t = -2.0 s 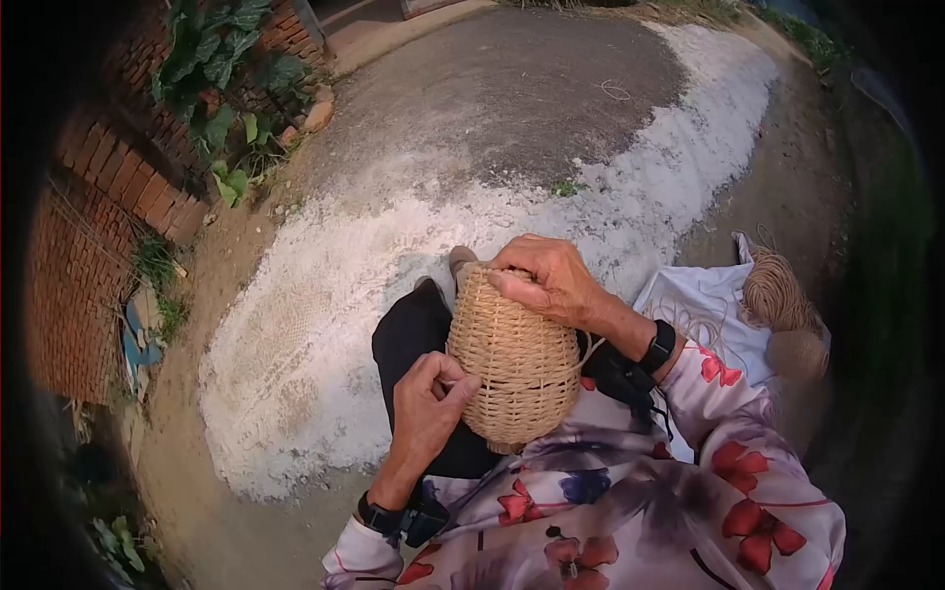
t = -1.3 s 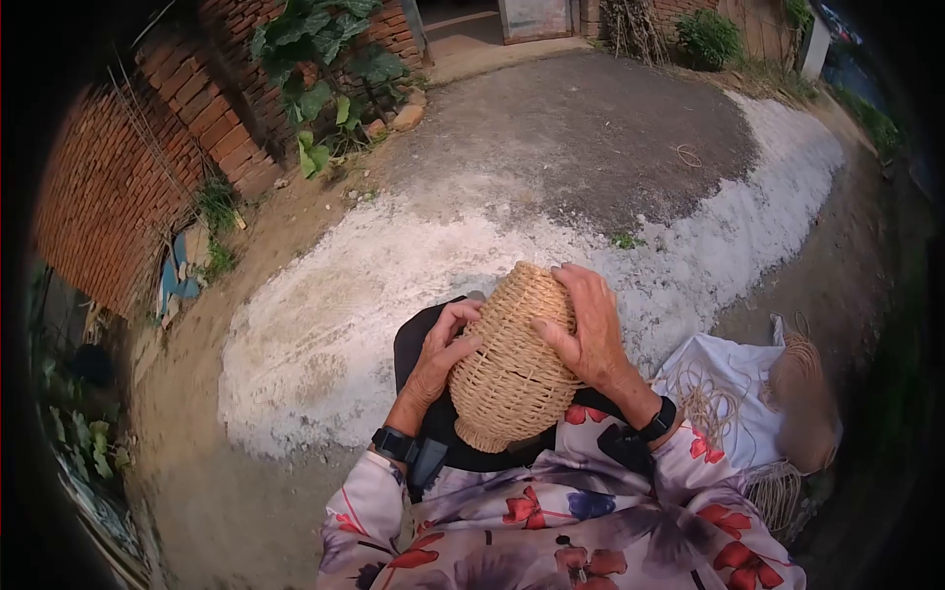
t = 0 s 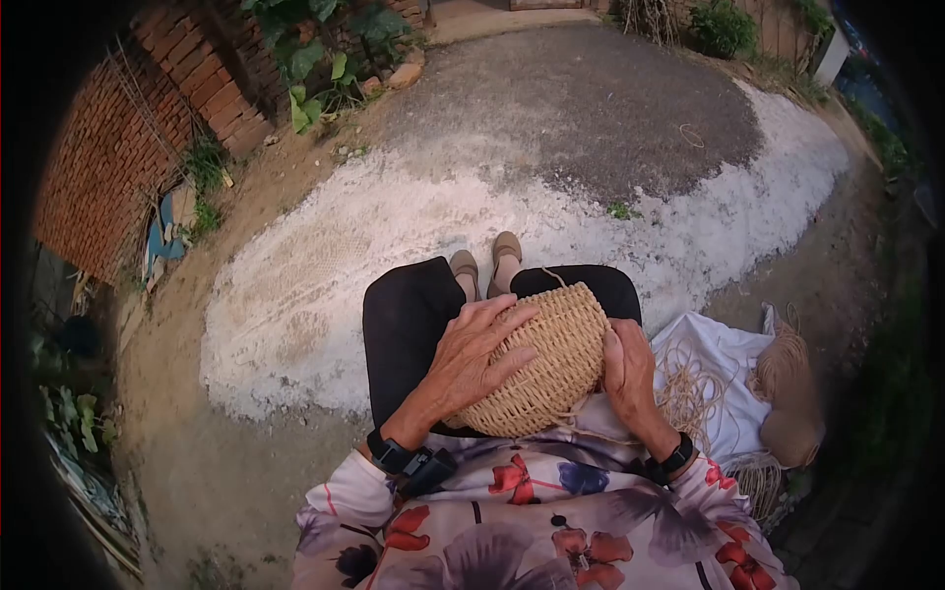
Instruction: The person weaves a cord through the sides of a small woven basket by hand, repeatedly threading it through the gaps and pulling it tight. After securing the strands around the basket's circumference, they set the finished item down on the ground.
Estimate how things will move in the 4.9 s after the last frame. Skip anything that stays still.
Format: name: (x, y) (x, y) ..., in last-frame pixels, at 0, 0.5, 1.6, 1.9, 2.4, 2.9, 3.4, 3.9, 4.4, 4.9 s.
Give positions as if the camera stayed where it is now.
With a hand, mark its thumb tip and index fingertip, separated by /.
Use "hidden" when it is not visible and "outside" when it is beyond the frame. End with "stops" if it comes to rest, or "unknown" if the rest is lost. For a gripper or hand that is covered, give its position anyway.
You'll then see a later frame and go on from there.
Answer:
woven basket: (532, 363) (526, 363) (537, 336) (536, 339) (529, 334) (521, 333) (526, 325) (534, 332) (532, 329) (526, 328)
tan weaving cord: (573, 425) (573, 425) (573, 425) (573, 425) (573, 425) (573, 425) (573, 425) (563, 378) (552, 331) (541, 318)
left hand: (528, 352)/(529, 311) (511, 329)/(523, 303) (501, 332)/(492, 304) (477, 347)/(480, 319) (490, 411)/(502, 383) (478, 376)/(480, 337) (470, 319)/(470, 292) (497, 281)/(488, 256) (475, 297)/(475, 288) (472, 338)/(469, 337)
right hand: (609, 336)/(603, 327) (574, 327)/(584, 288) (551, 260)/(544, 246) (538, 253)/(529, 248) (550, 263)/(541, 252) (537, 258)/(532, 252) (582, 231)/(576, 234) (590, 312)/(585, 301) (577, 348)/(586, 330) (570, 319)/(579, 316)

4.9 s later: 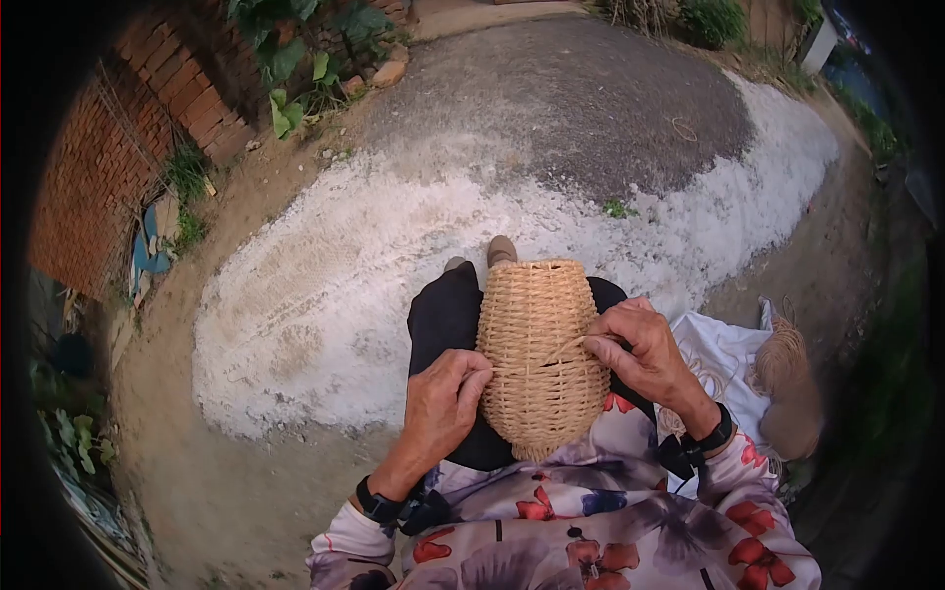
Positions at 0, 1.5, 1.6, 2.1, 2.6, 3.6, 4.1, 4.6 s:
tan weaving cord: (561, 351) (508, 370) (508, 373) (524, 372) (525, 371) (565, 353) (596, 344) (631, 354)
left hand: (484, 370)/(480, 368) (482, 378)/(480, 368) (490, 384)/(488, 372) (530, 402)/(495, 365) (531, 404)/(505, 365) (528, 404)/(505, 367) stops
right hand: (589, 348)/(597, 343) (559, 375)/(559, 362) (555, 375)/(549, 362) (568, 373)/(569, 351) (565, 376)/(563, 358) (582, 354)/(591, 346) (601, 333)/(599, 339) (700, 297)/(672, 341)

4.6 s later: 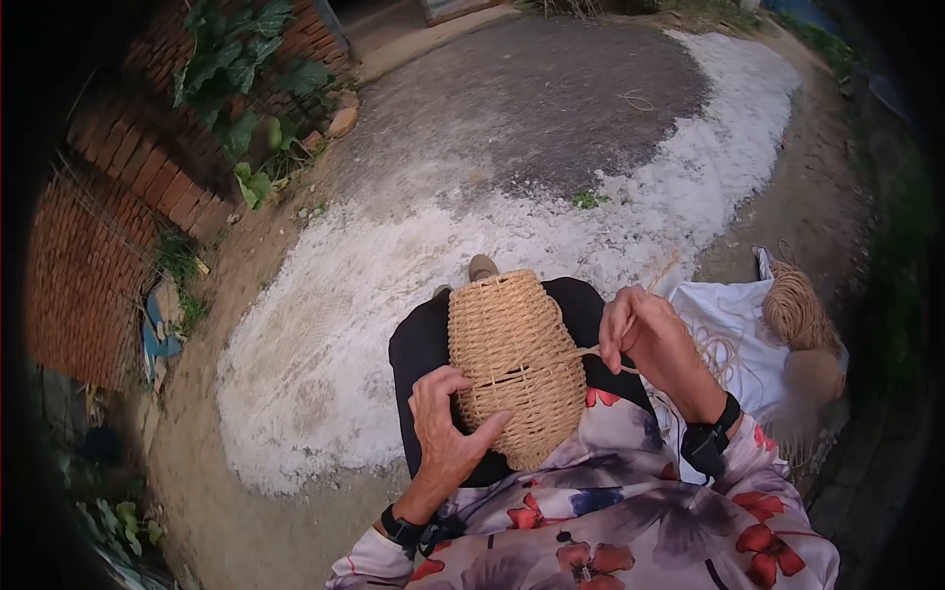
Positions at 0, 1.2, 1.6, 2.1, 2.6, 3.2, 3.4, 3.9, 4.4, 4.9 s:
woven basket: (517, 367) (511, 362) (501, 357) (511, 356) (531, 361) (534, 363) (536, 367) (529, 367) stops
tan weaving cord: (582, 353) (521, 408) (525, 401) (577, 407) (617, 410) (625, 412) (625, 416) (629, 421) (639, 421) (643, 416)
left hand: (500, 418)/(468, 384) (530, 447)/(536, 432) (530, 458)/(539, 436) (565, 478)/(562, 459) (595, 486)/(596, 477) (607, 492)/(598, 489) (605, 493)/(604, 485) (598, 505)/(622, 490) (513, 430)/(489, 407) (500, 423)/(478, 384)
right hand: (644, 278)/(624, 329) (561, 357)/(553, 344) (553, 368)/(552, 357) (596, 385)/(580, 379) (626, 388)/(617, 390) (631, 389)/(625, 390) (630, 389)/(623, 390) (632, 388)/(622, 388) (636, 388)/(627, 387) (617, 367)/(622, 367)

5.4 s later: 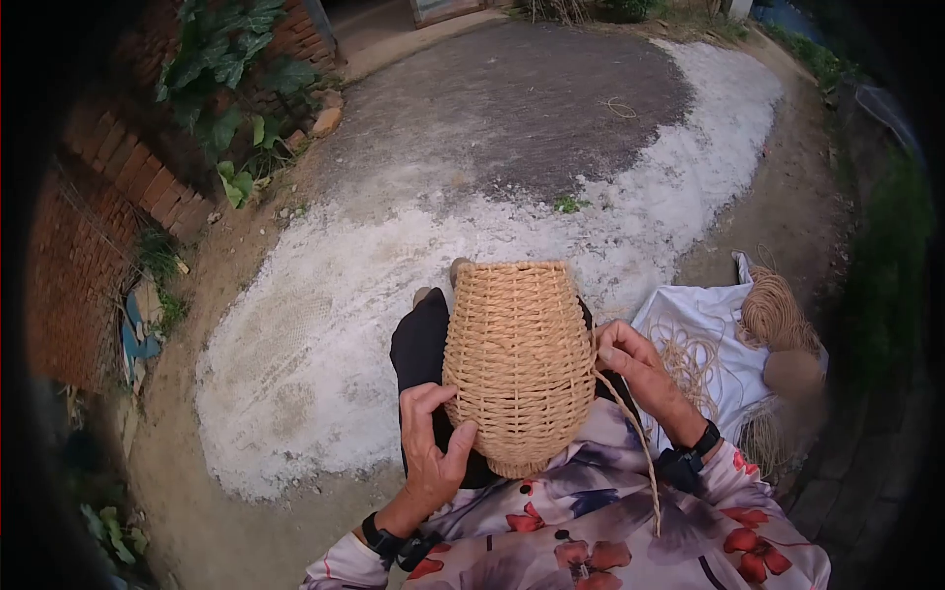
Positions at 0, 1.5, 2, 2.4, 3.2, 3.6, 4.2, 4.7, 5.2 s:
woven basket: (518, 367) (507, 365) (502, 365) (490, 367) (493, 364) (493, 359) (488, 368) stops
tan weaving cord: (620, 401) (491, 381) (431, 369) (443, 374) (414, 352) (476, 411) (444, 395) (390, 280) (416, 376)
left hand: (475, 424)/(449, 389) (498, 350)/(488, 347) (465, 379)/(457, 385) (456, 403)/(445, 404) (411, 393)/(431, 393) (496, 414)/(491, 400) (384, 340)/(419, 358) (391, 311)/(425, 329) (379, 345)/(413, 354)
right hand: (603, 347)/(603, 356) (531, 316)/(546, 305) (516, 289)/(515, 280) (512, 308)/(513, 280) (550, 367)/(525, 335) (520, 409)/(497, 396) (559, 376)/(551, 367) (564, 372)/(557, 366) (527, 387)/(521, 380)

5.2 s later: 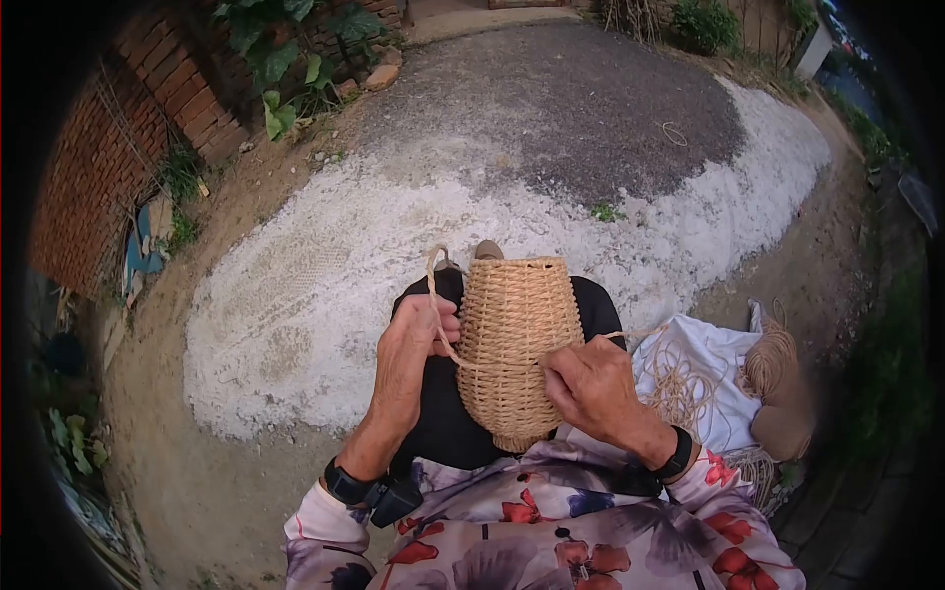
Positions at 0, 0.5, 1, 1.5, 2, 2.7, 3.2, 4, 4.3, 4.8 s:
woven basket: (518, 351) (513, 351) (511, 351) (517, 352) (523, 353) (541, 349) (541, 347) (533, 349) (526, 350) (519, 351)
tan weaving cord: (447, 342) (499, 353) (508, 357) (516, 355) (520, 351) (515, 383) (540, 356) (537, 367) stops
left hand: (420, 300)/(450, 318) (494, 383)/(497, 369) (497, 380)/(502, 372) (498, 380)/(507, 374) (512, 375)/(515, 365) (439, 425)/(438, 424) (508, 358)/(519, 350) (502, 387)/(496, 384) (500, 405)/(494, 404) (501, 418)/(496, 414)
right hand: (553, 378)/(551, 369) (549, 385)/(555, 383) (536, 387)/(527, 380) (539, 369)/(528, 378) (546, 370)/(534, 382) (566, 392)/(554, 379) (554, 367)/(554, 356) (594, 351)/(592, 353) (591, 352)/(592, 365) (595, 351)/(603, 380)

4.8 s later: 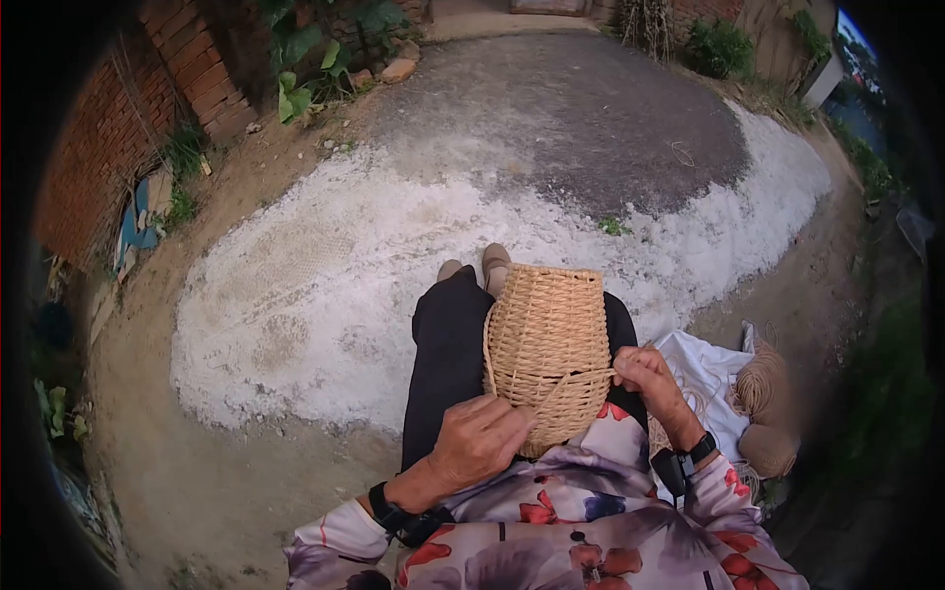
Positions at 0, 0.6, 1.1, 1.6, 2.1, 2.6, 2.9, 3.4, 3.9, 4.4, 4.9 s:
woven basket: (548, 357) (545, 355) (558, 351) (560, 349) (588, 356) (591, 355) (587, 357) (578, 354) (597, 357) (610, 358) (579, 354)
tan weaving cord: (567, 379) (562, 381) (564, 393) (541, 394) (520, 356) (520, 360) (516, 358) (503, 350) (618, 388) (626, 379) (603, 375)
left hand: (530, 422)/(526, 419) (515, 408)/(504, 408) (512, 426)/(503, 419) (478, 419)/(465, 409) (529, 425)/(526, 410) (535, 431)/(533, 414) (533, 428)/(528, 413) (513, 412)/(510, 382) (568, 411)/(574, 399) (585, 379)/(570, 379) (534, 354)/(514, 365)
right hand: (617, 361)/(622, 389) (618, 363)/(621, 389) (633, 365)/(637, 387) (636, 364)/(638, 382) (653, 379)/(651, 399) (655, 377)/(652, 397) (653, 377)/(649, 395) (646, 373)/(644, 398) (644, 372)/(641, 397) (644, 374)/(639, 394) (634, 381)/(632, 399)

